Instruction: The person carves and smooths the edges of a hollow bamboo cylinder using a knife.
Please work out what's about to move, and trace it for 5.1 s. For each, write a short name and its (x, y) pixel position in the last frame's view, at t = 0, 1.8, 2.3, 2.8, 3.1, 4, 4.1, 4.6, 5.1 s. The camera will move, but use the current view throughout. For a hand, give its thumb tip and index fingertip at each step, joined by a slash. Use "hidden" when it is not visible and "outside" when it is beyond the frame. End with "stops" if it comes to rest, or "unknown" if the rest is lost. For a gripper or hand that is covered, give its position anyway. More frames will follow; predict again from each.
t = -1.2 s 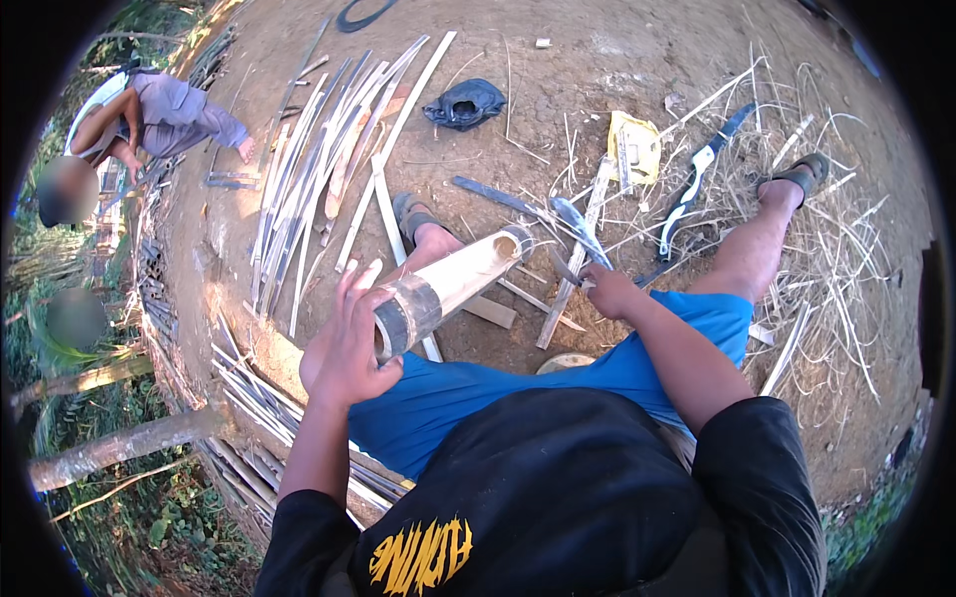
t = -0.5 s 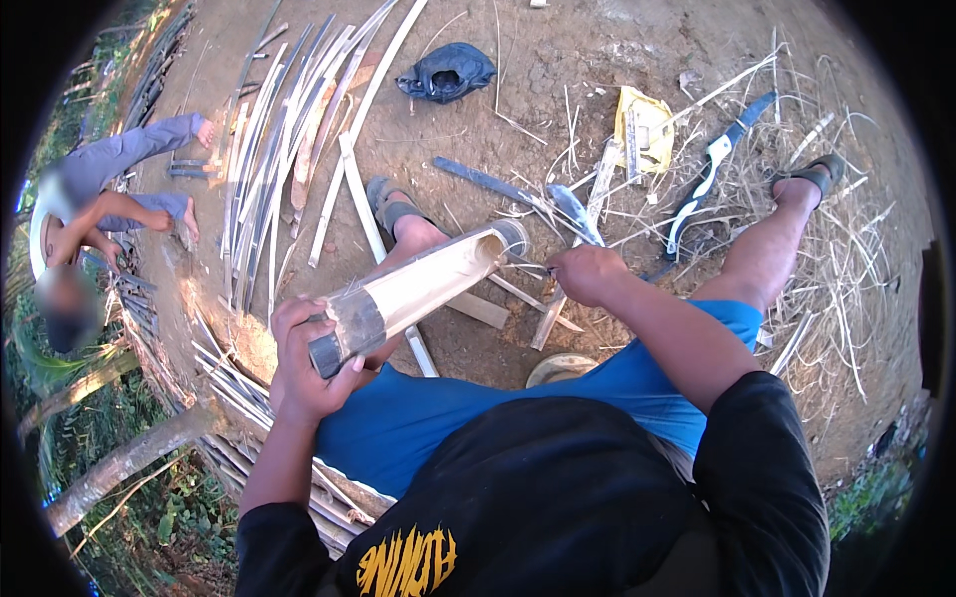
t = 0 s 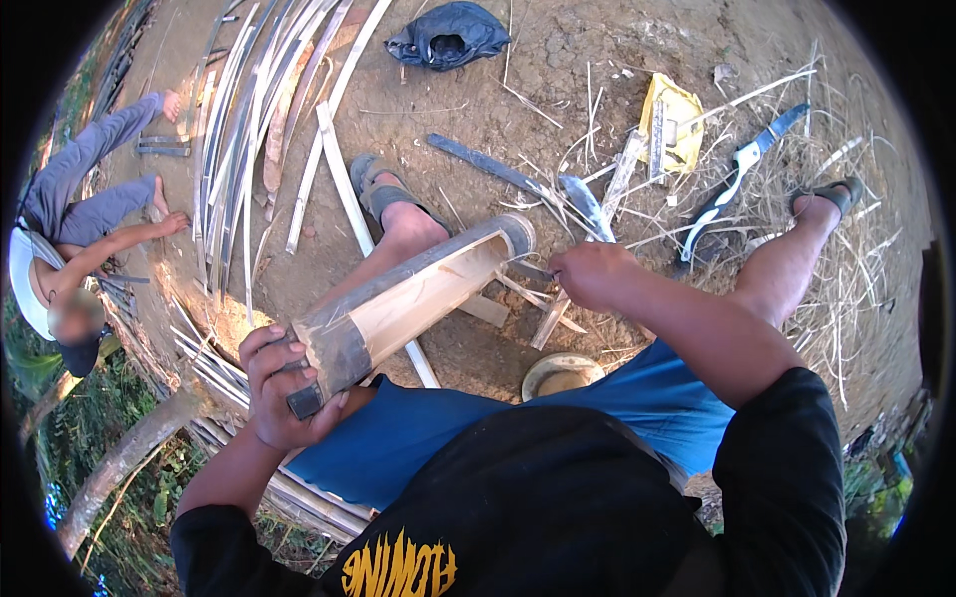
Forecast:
hollow bamboo cylinder with cut-out side: (412, 306) (406, 303) (408, 302) (400, 303) (400, 303) (451, 338) (475, 340) (442, 313) (417, 297)
small curved carving knife: (548, 272) (543, 290) (520, 269) (542, 271) (532, 272) (568, 298) (557, 299) (584, 261) (537, 264)
left hand: (337, 392)/(305, 377) (332, 390)/(303, 378) (336, 393)/(307, 382) (332, 372)/(298, 354) (329, 369)/(297, 351) (423, 361)/(405, 329) (443, 357)/(434, 323) (380, 309)/(351, 271) (336, 299)/(299, 269)
right hand: (569, 279)/(559, 273) (557, 298)/(556, 290) (537, 279)/(533, 273) (558, 289)/(555, 278) (553, 284)/(547, 274) (594, 318)/(581, 294) (585, 321)/(570, 299) (600, 285)/(597, 257) (562, 299)/(550, 268)

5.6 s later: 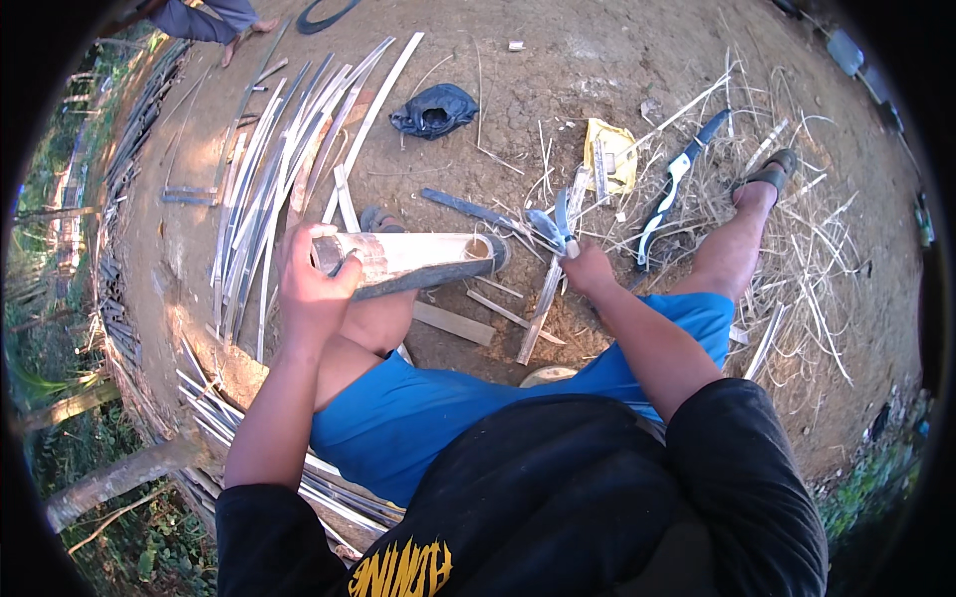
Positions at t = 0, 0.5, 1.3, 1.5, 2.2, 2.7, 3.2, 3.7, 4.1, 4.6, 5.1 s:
hollow bamboo cylinder with cut-out side: (409, 260) (396, 271) (398, 253) (401, 251) (392, 254) (387, 254) (393, 255) (432, 273) (459, 307) (439, 324) (431, 314)
small curved carving knife: (568, 239) (503, 255) (534, 242) (532, 258) (521, 271) (525, 281) (522, 277) (551, 269) (509, 269) (574, 250) (531, 301)
left hand: (352, 257)/(329, 230) (353, 290)/(327, 264) (344, 260)/(324, 234) (339, 256)/(321, 231) (327, 265)/(311, 240) (327, 257)/(308, 237) (332, 253)/(313, 233) (398, 310)/(394, 265) (447, 365)/(452, 322) (419, 362)/(390, 309) (415, 350)/(364, 290)
right hand: (563, 263)/(571, 249) (500, 276)/(507, 266) (534, 263)/(544, 249) (535, 276)/(541, 262) (530, 276)/(529, 265) (533, 285)/(534, 277) (534, 285)/(529, 271) (554, 284)/(558, 278) (501, 287)/(514, 286) (569, 265)/(586, 260) (549, 320)/(543, 301)

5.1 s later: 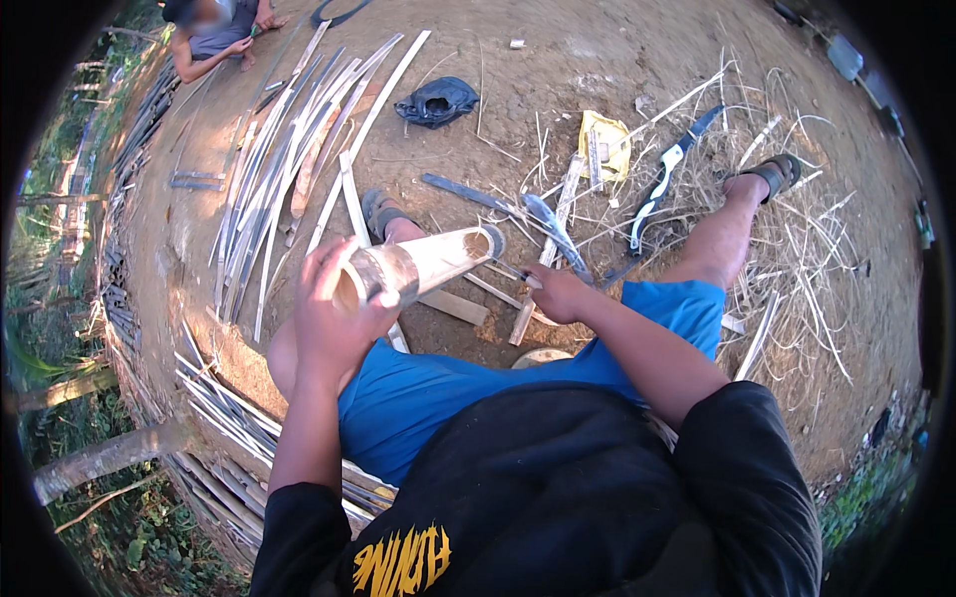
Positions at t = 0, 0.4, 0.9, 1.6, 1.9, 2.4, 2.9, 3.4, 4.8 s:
hollow bamboo cylinder with cut-out side: (418, 266) (465, 300) (469, 281) (481, 265) (483, 263) (492, 257) stops
small curved carving knife: (521, 276) (543, 307) (520, 299) (521, 293) (520, 294) (524, 280) (521, 288) (522, 289) (521, 280)
left hand: (401, 300)/(356, 239) (473, 385)/(441, 347) (481, 366)/(462, 339) (493, 368)/(475, 336) (496, 369)/(478, 336) (501, 363)/(486, 326) stops
right hand: (539, 295)/(533, 278) (563, 325)/(550, 303) (561, 328)/(537, 302) (559, 317)/(538, 299) (557, 324)/(539, 304) (551, 309)/(540, 294) (558, 317)/(535, 293) (553, 319)/(538, 302) (540, 300)/(538, 295)

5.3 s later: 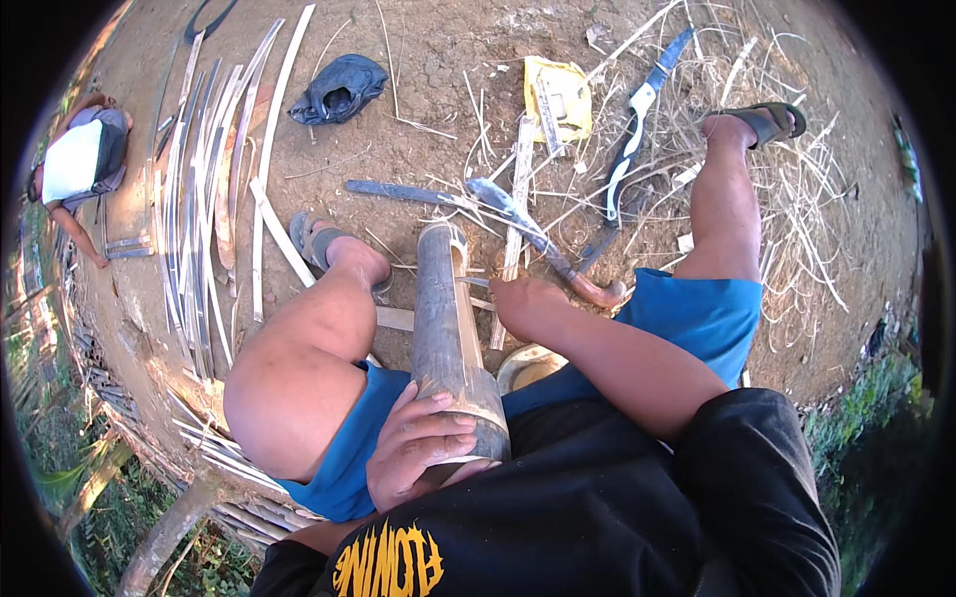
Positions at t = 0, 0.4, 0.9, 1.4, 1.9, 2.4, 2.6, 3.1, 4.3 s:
small curved carving knife: (484, 282) (485, 277) (482, 284) (474, 272) (513, 314) (487, 320) (485, 318) (486, 309) (479, 287)
right hand: (508, 307)/(504, 296) (515, 308)/(507, 294) (514, 307)/(510, 299) (500, 296)/(501, 291) (535, 331)/(518, 316) (526, 350)/(502, 319) (530, 356)/(505, 323) (522, 341)/(504, 317) (506, 310)/(500, 298)

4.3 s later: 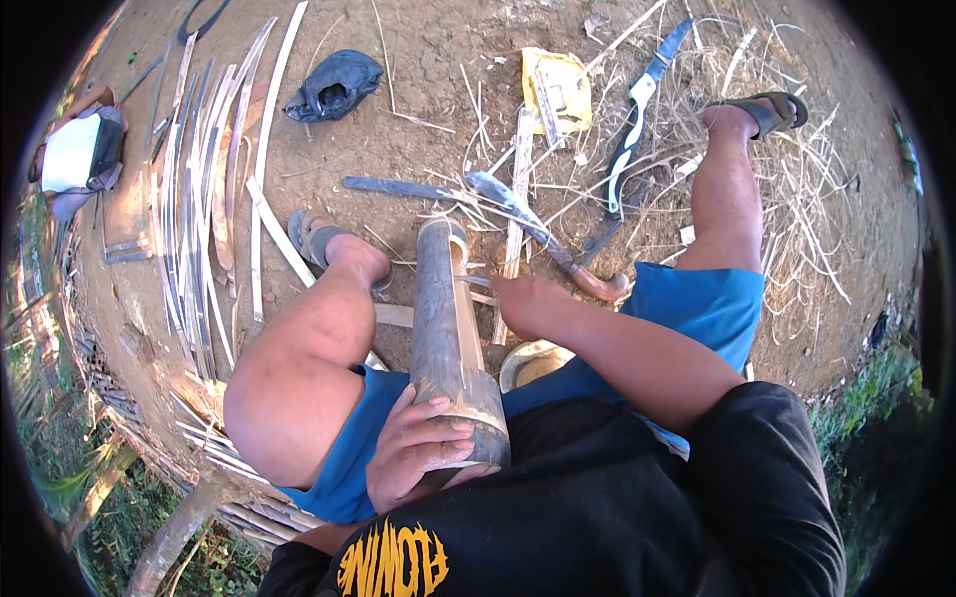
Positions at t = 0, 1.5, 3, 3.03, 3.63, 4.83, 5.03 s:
hollow bamboo cylinder with cut-out side: (453, 342) (445, 349) (441, 345) (441, 345) (439, 346) (406, 375) (407, 378)
small curved carving knife: (485, 282) (489, 315) (487, 293) (489, 297) (493, 298) (508, 259) (507, 268)
left hand: (490, 470)/(466, 451) (465, 474)/(426, 458) (471, 467)/(433, 457) (471, 468)/(433, 458) (466, 472)/(426, 461) (341, 438)/(334, 423) (338, 438)/(331, 425)
right hand: (513, 306)/(507, 294) (527, 348)/(507, 319) (518, 325)/(510, 305) (522, 327)/(513, 308) (523, 326)/(510, 302) (511, 274)/(507, 254) (509, 288)/(506, 263)

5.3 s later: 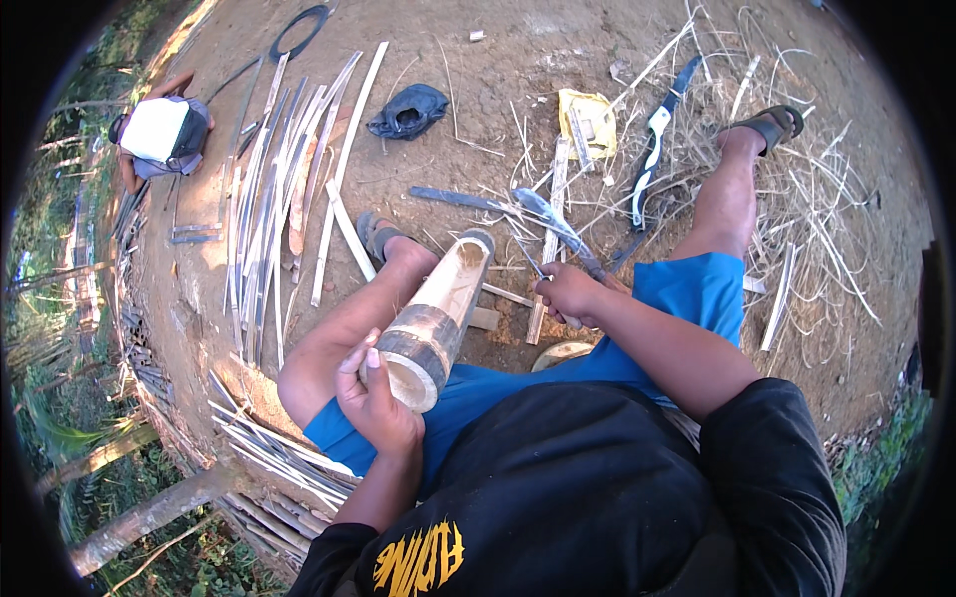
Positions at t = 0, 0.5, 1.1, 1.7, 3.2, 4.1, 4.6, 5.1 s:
hollow bamboo cylinder with cut-out side: (438, 313) (453, 320) (464, 324) (475, 304) (464, 202) (435, 228) (435, 309) (436, 325)
small curved carving knife: (538, 272) (535, 281) (530, 282) (515, 271) (577, 138) (563, 258) (519, 291) (488, 306)
left hand: (369, 355)/(367, 345) (414, 369)/(405, 362) (450, 377)/(431, 370) (451, 386)/(442, 374) (439, 243)/(442, 101) (439, 196)/(352, 190) (399, 344)/(347, 291) (412, 371)/(410, 358)
right hand: (535, 288)/(539, 271) (531, 304)/(535, 284) (512, 299)/(519, 299) (494, 299)/(501, 302) (495, 217)/(501, 140) (540, 276)/(541, 274) (502, 305)/(505, 308) (462, 324)/(477, 323)

